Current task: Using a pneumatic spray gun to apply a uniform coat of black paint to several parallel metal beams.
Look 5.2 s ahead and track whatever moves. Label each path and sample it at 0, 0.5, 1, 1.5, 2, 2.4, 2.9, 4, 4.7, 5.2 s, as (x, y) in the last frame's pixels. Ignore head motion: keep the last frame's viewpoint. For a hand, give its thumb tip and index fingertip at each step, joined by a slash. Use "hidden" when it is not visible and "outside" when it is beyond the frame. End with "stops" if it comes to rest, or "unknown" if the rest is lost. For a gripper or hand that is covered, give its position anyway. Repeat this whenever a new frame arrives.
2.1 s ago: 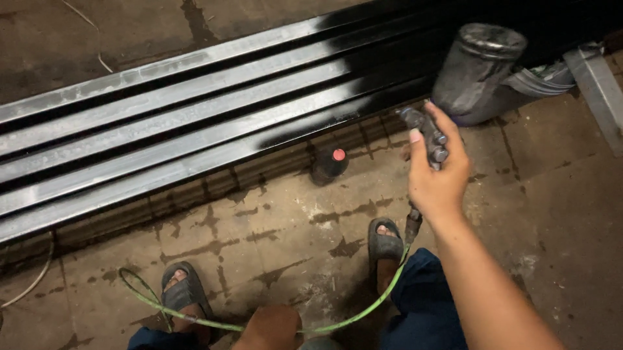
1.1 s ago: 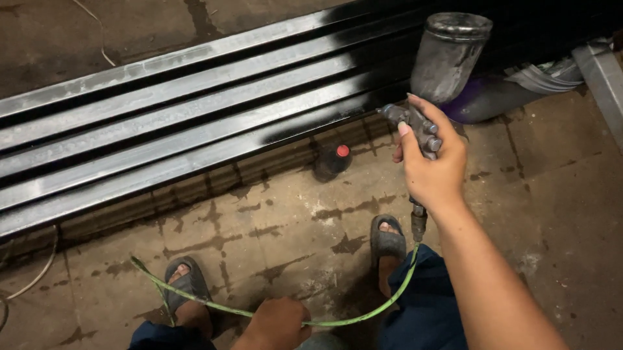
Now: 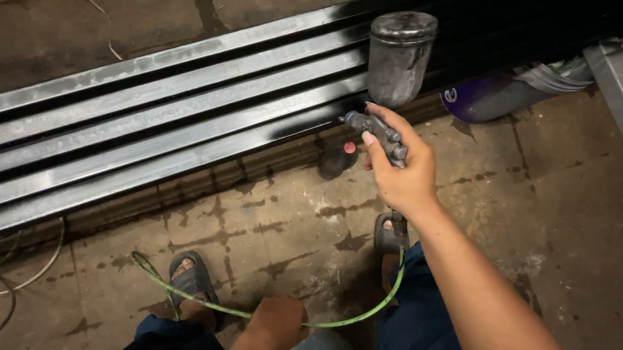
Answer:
metal spray gun with paint cup: (384, 112) (355, 121) (327, 130) (342, 128) (378, 117) (413, 114) (439, 109) (396, 124) (442, 115) (421, 116)
right hand: (367, 136)/(368, 108) (341, 147)/(339, 117) (318, 163)/(312, 132) (331, 156)/(328, 126) (363, 142)/(364, 114) (393, 134)/(395, 107) (419, 124)/(426, 98) (382, 149)/(383, 119) (418, 132)/(425, 106) (403, 137)/(407, 110)

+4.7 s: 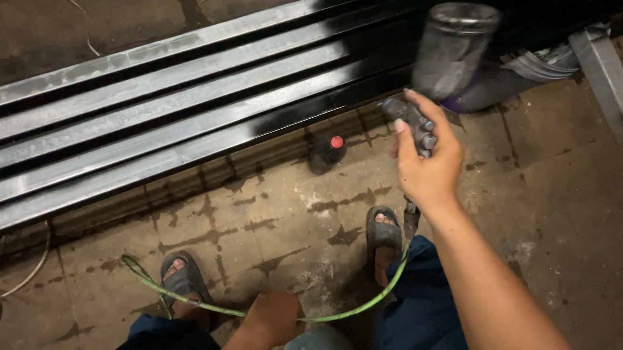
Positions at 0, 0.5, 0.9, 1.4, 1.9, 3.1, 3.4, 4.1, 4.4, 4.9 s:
metal spray gun with paint cup: (424, 105) (404, 106) (368, 117) (308, 131) (286, 134) (387, 101) (417, 92) (399, 92) (373, 96) (337, 106)
green air hose: (303, 319) (302, 318) (301, 321) (301, 329) (298, 333) (305, 323) (307, 320) (306, 319) (305, 323) (303, 326)
left hand: (307, 327)/(292, 332) (305, 327)/(294, 332) (304, 330)/(292, 330) (299, 334)/(281, 338) (297, 340)/(278, 342) (309, 330)/(290, 337) (313, 325)/(292, 335) (313, 326)/(289, 334) (312, 329)/(288, 336) (308, 333)/(286, 338)
right hand: (402, 123)/(408, 96) (386, 128)/(390, 101) (352, 143)/(352, 114) (301, 160)/(294, 131) (279, 166)/(271, 136) (369, 119)/(373, 93) (396, 109)/(404, 82) (381, 108)/(385, 83) (357, 116)/(359, 90) (322, 131)/(322, 102)

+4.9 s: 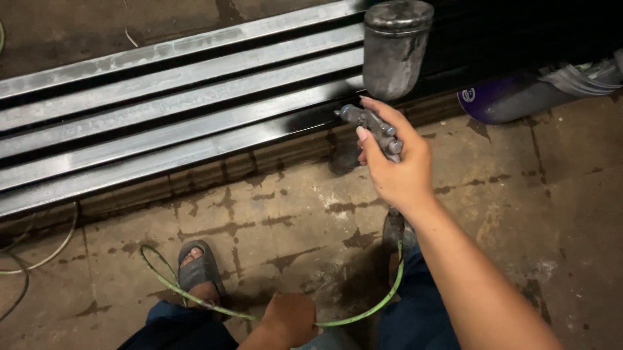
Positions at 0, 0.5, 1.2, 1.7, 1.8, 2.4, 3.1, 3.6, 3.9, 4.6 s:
metal spray gun with paint cup: (380, 107) (351, 113) (351, 114) (381, 110) (384, 110) (428, 99) (488, 94) (447, 95) (432, 95) (390, 103)
right hand: (362, 132)/(364, 102) (336, 142)/(335, 112) (337, 143)/(336, 114) (364, 134)/(366, 106) (368, 133)/(370, 105) (407, 117)/(415, 91) (461, 107)/(477, 79) (428, 108)/(438, 83) (411, 112)/(420, 86) (371, 124)/(376, 96)

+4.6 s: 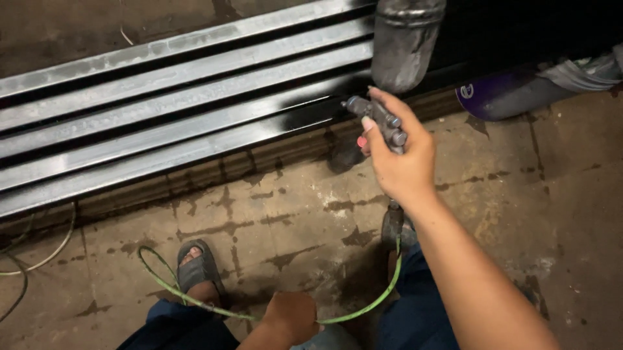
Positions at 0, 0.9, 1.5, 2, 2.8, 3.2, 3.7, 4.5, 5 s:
metal spray gun with paint cup: (386, 98) (327, 107) (341, 103) (362, 97) (404, 89) (422, 85) (453, 79) (454, 79) (410, 84)
right hand: (368, 119)/(372, 91) (313, 137)/(311, 106) (326, 128)/(326, 99) (344, 120)/(347, 91) (384, 109)/(391, 82) (401, 102)/(410, 74) (430, 94)/(442, 67) (435, 91)/(446, 64) (392, 104)/(398, 76)

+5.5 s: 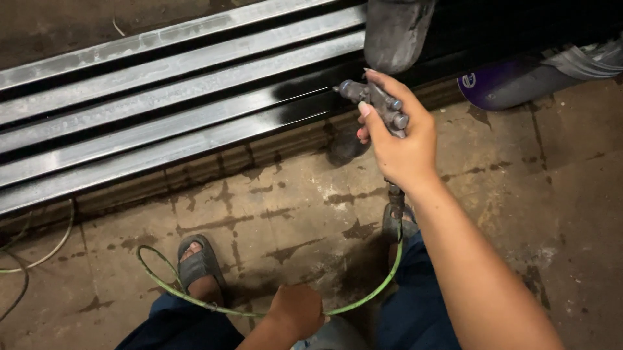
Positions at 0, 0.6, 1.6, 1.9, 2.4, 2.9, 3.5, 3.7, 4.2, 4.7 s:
metal spray gun with paint cup: (382, 83) (346, 94) (438, 71) (454, 68) (458, 82) (375, 103) (295, 125) (294, 125) (335, 110) (401, 93)
green air hose: (325, 313) (323, 315) (328, 312) (329, 311) (331, 314) (329, 319) (322, 328) (322, 329) (324, 328) (328, 323)
left hand: (330, 320)/(303, 327) (329, 323)/(302, 330) (332, 317)/(306, 327) (332, 316)/(306, 327) (336, 320)/(310, 329) (332, 322)/(306, 331) (325, 336)/(301, 337) (323, 337)/(300, 339) (324, 335)/(303, 337) (331, 331)/(307, 332)
right hand: (364, 104)/(368, 75) (333, 122)/(332, 92) (417, 87)/(427, 60) (432, 83)/(444, 56) (435, 97)/(445, 69) (358, 135)/(361, 98) (292, 158)/(279, 138) (287, 158)/(275, 136) (320, 142)/(314, 115) (379, 118)/(385, 89)

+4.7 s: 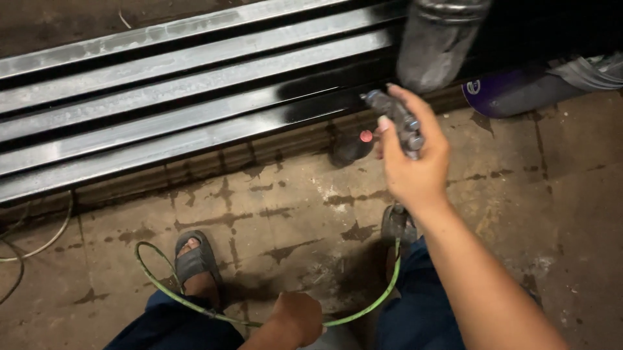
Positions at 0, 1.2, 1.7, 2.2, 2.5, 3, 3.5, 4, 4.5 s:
metal spray gun with paint cup: (407, 96) (457, 68) (417, 77) (368, 87) (344, 93) (340, 95) (371, 85) (439, 69) (470, 47)
green air hose: (324, 325) (327, 303) (325, 307) (325, 312) (326, 314) (325, 318) (324, 316) (328, 310) (338, 294)
left hand: (326, 333)/(303, 333) (335, 317)/(313, 320) (331, 323)/(309, 326) (331, 329)/(312, 326) (330, 324)/(310, 333) (328, 328)/(305, 342) (332, 331)/(305, 339) (338, 320)/(312, 323) (346, 305)/(328, 301)
right hand: (384, 121)/(391, 91) (439, 84)/(445, 58) (398, 97)/(403, 69) (352, 113)/(351, 84) (329, 123)/(326, 94) (326, 122)/(324, 95) (354, 107)/(356, 80) (417, 85)/(426, 58) (447, 64)/(451, 36)

